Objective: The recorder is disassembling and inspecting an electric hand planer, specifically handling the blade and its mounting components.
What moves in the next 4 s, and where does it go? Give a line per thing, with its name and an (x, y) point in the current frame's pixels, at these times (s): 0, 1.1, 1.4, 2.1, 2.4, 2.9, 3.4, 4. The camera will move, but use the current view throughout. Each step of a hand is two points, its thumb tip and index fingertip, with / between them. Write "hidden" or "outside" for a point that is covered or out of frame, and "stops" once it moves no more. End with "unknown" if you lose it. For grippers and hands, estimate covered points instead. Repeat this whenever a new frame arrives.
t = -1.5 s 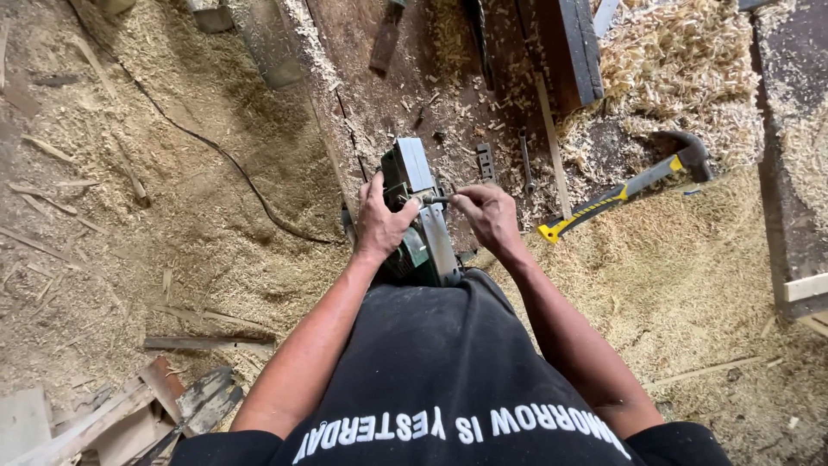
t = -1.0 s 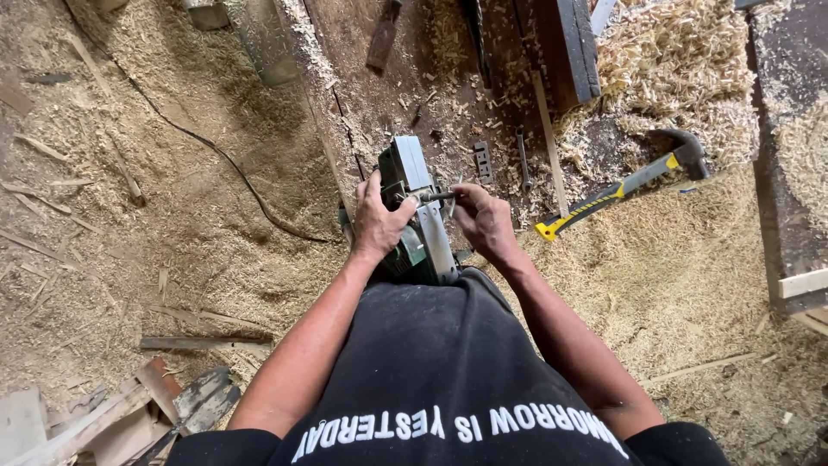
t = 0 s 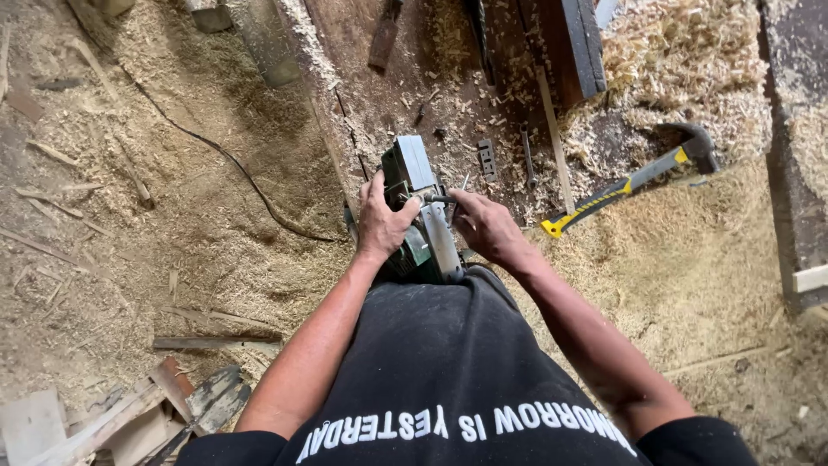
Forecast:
right hand: (460, 216)/(449, 196) (464, 208)/(459, 197) (457, 197)/(454, 189) (453, 210)/(457, 194) (462, 184)/(460, 203) (458, 213)/(458, 200) (464, 186)/(477, 171) (458, 199)/(461, 182)

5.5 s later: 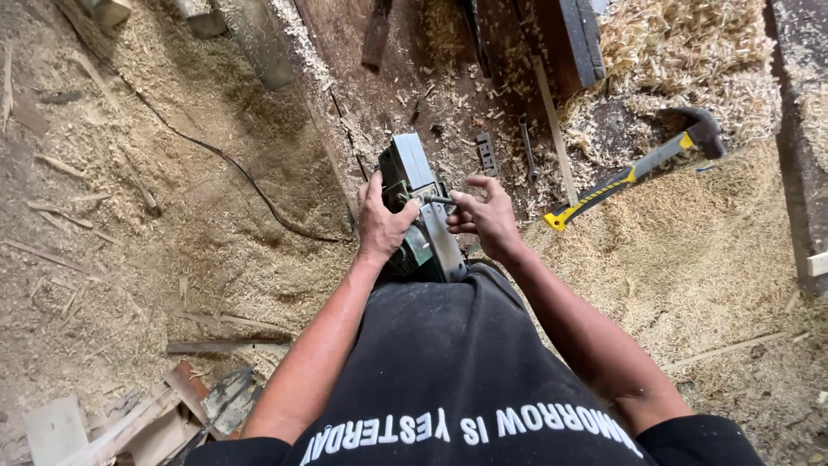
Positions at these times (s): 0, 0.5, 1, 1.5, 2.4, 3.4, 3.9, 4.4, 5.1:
T-handle socket wrench: (442, 201) (438, 200) (447, 196) (448, 197) (443, 197) (556, 165) (458, 198) (445, 192) (447, 194)
right hand: (461, 187)/(471, 177) (447, 205)/(449, 199) (471, 197)/(457, 189) (457, 186)/(453, 186) (453, 201)/(455, 180) (569, 168)/(559, 171) (475, 203)/(468, 199) (454, 197)/(450, 192) (460, 186)/(453, 189)

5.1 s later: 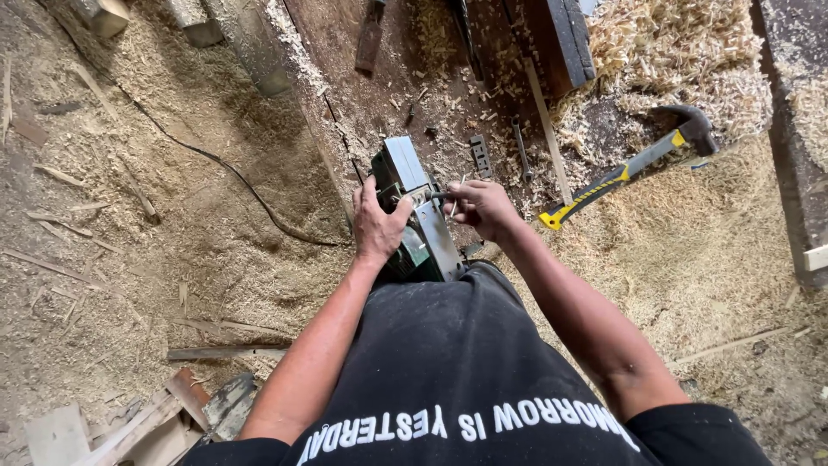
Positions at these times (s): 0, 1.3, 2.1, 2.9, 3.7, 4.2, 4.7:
T-handle socket wrench: (442, 195) (431, 198) (438, 189) (432, 198) (525, 157) (582, 133) (582, 133)
small metal spanner: (521, 153) (521, 153) (521, 153) (521, 153) (521, 153) (517, 143) (457, 171)
right hand: (455, 187)/(448, 190) (442, 204)/(434, 200) (445, 190)/(441, 183) (437, 206)/(430, 190) (555, 128)/(572, 129) (520, 156)/(531, 160) (473, 167)/(472, 160)

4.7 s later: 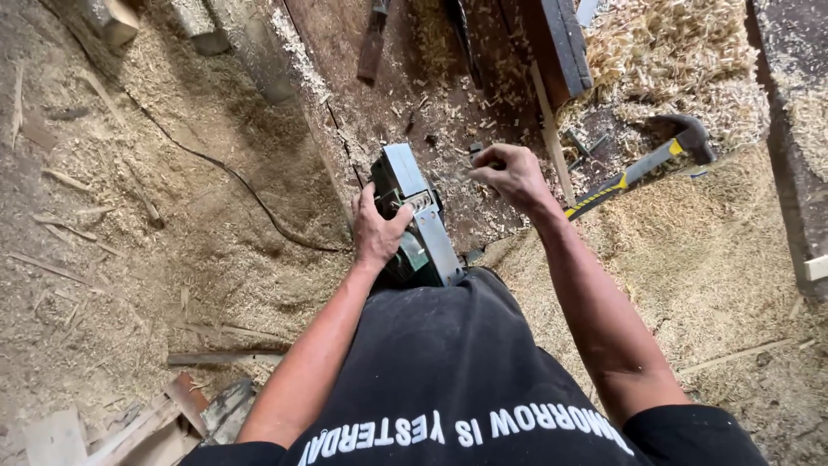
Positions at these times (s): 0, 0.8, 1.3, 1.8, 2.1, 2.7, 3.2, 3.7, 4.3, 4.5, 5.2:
small metal spanner: (459, 176) (421, 179) (426, 179) (430, 178) (432, 178) (427, 172) (422, 167) (431, 178) (426, 172) (415, 176) (411, 170)
right hand: (474, 173)/(473, 166) (417, 152)/(416, 153) (393, 175)/(397, 171) (403, 163)/(403, 157) (440, 151)/(442, 150) (393, 157)/(392, 151) (419, 142)/(427, 139) (431, 142)/(432, 140) (423, 140)/(418, 138) (401, 150)/(396, 146) (391, 155)/(392, 154)

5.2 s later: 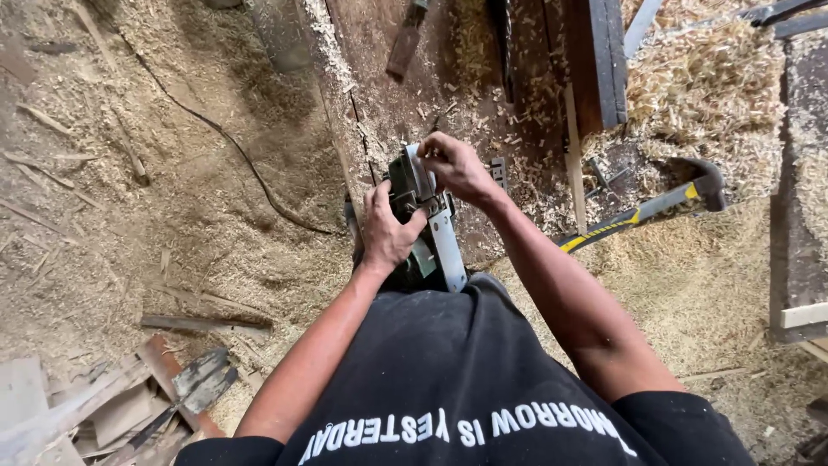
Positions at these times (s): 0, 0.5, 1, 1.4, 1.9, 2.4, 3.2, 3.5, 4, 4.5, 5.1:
small metal spanner: (440, 179) (438, 174) (558, 134) (574, 191) stops
slotted metal planer blade: (498, 173) (498, 173) (498, 173) (498, 173) (501, 188) (563, 277) (517, 266) (515, 251) (516, 244) (522, 259) (532, 268)
green electric hand planer: (424, 221) (427, 221) (423, 218) (423, 221) (426, 227) (507, 344) stops
left hand: (423, 212)/(389, 181) (424, 213)/(389, 183) (418, 208)/(384, 177) (412, 203)/(376, 178) (419, 206)/(379, 173) (501, 268)/(511, 273) (490, 278)/(499, 278) (478, 272)/(480, 263) (473, 259)/(476, 254) (512, 277)/(504, 271) (497, 266)/(505, 260)
right hand: (420, 159)/(420, 158) (428, 151)/(428, 149) (595, 128)/(592, 125) (548, 187)/(556, 185) (499, 198)/(498, 198) (621, 344)/(585, 278) (480, 371)/(543, 251) (516, 339)/(571, 239) (523, 328)/(578, 233) (509, 330)/(544, 246) (615, 394)/(559, 297)

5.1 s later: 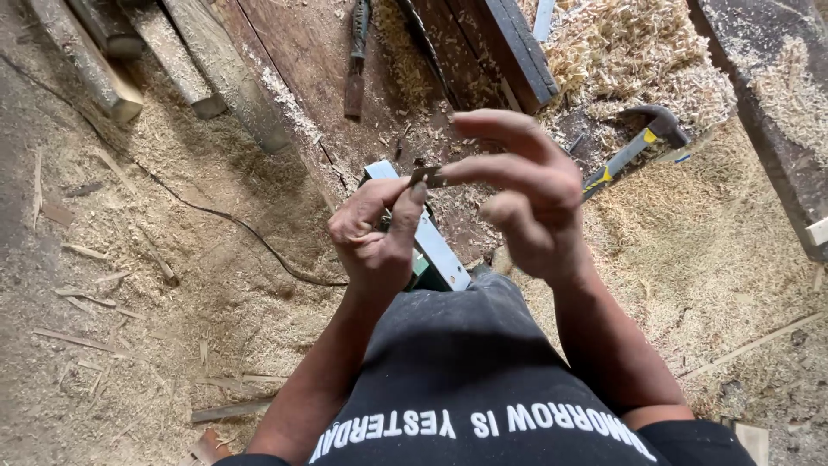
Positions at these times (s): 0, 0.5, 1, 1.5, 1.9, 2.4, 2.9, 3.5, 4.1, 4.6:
slotted metal planer blade: (428, 176) (492, 214) (503, 231) (438, 215) (415, 210) stops
left hand: (414, 192)/(421, 187) (468, 242)/(475, 234) (487, 273)/(490, 260) (379, 189)/(339, 157) (402, 218)/(358, 197) (404, 221)/(365, 194) (394, 211)/(360, 199) (395, 211)/(368, 200) (395, 211)/(356, 198) (406, 219)/(372, 196)
right hand: (477, 225)/(443, 182) (509, 221)/(477, 148) (530, 200)/(476, 160) (496, 188)/(485, 167) (436, 225)/(421, 210) (429, 217)/(414, 200) (428, 214)/(415, 205) (430, 221)/(413, 205) (446, 213)/(438, 208) (441, 214)/(434, 210)

